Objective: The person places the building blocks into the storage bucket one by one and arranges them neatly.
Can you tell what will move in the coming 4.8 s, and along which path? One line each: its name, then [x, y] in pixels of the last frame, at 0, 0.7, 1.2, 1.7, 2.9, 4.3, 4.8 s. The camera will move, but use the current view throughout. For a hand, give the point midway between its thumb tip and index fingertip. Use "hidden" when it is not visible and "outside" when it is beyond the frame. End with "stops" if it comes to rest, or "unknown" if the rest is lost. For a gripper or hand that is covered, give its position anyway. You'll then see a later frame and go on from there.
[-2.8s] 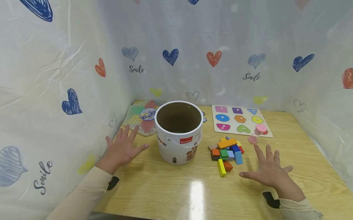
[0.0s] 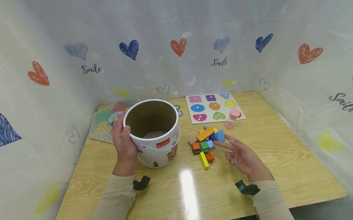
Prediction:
light blue triangular block: [220, 136] [174, 114] [158, 134] stops
pale blue cube: [211, 145] [211, 145] [211, 145] [211, 145] [210, 145] [195, 120] [170, 115]
right hand: [226, 137] [182, 116] [190, 119] [211, 131] [211, 141] [196, 123] [170, 119]

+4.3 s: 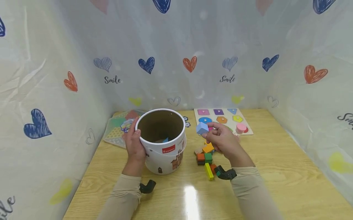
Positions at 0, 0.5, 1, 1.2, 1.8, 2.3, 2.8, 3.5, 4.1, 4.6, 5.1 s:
pale blue cube: [202, 129] [179, 123] hidden hidden hidden hidden hidden hidden hidden hidden hidden
long orange block: [208, 148] [208, 148] [208, 148] [208, 148] [208, 148] [211, 145] [213, 141] [190, 124] [183, 125] hidden hidden
right hand: [203, 131] [179, 126] [193, 127] [210, 135] [217, 144] [215, 147] [216, 139] [200, 124] [191, 126] [206, 129] [228, 144]

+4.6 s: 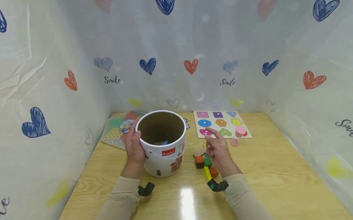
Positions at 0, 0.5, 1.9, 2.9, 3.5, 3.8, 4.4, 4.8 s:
small red block: [226, 152] [226, 152] [218, 134] hidden hidden hidden hidden hidden
long dark blue block: [218, 147] [218, 147] [218, 147] hidden [217, 146] [217, 146] [211, 137] [197, 127]
right hand: [205, 132] [227, 147] [216, 136] [198, 130] [219, 147] [219, 148] [215, 138] [202, 127]

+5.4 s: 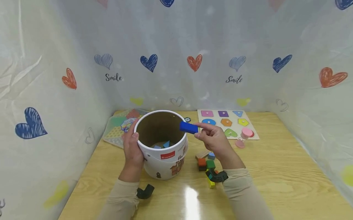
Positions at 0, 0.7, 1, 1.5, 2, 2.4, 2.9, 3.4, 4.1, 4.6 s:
pale yellow cube: hidden hidden hidden [224, 146] [228, 145] [228, 144] [208, 126] [185, 127] hidden hidden
right hand: [194, 130] [189, 130] [194, 129] [219, 138] [223, 146] [224, 143] [205, 128] [183, 127] [218, 130] [218, 151]

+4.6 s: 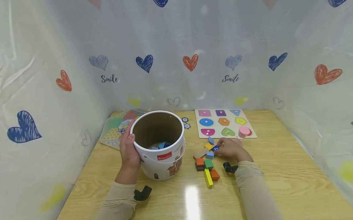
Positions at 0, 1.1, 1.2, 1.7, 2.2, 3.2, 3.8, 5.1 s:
dark blue cube with white mark: [216, 149] [202, 125] [199, 121] [175, 123] [175, 135] hidden hidden hidden
small light blue block: [211, 141] [211, 141] [211, 141] [211, 141] [211, 141] [209, 140] [208, 140] [182, 131]
right hand: [215, 150] [201, 126] [199, 124] [177, 124] [177, 126] [208, 140] [205, 142] [180, 131]

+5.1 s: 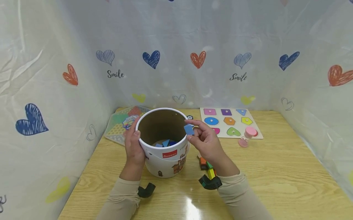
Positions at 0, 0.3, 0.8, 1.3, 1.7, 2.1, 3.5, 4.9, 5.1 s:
small golden yellow block: [212, 143] [212, 143] [212, 143] [209, 142] [209, 137] [207, 118] hidden hidden hidden
natural wood block: [205, 153] [205, 153] [205, 153] [205, 153] [205, 153] [205, 153] [205, 153] [193, 126] [192, 127]
right hand: [186, 130] [188, 129] [202, 127] [209, 144] [207, 137] [206, 120] [200, 141] [193, 131] [190, 133]

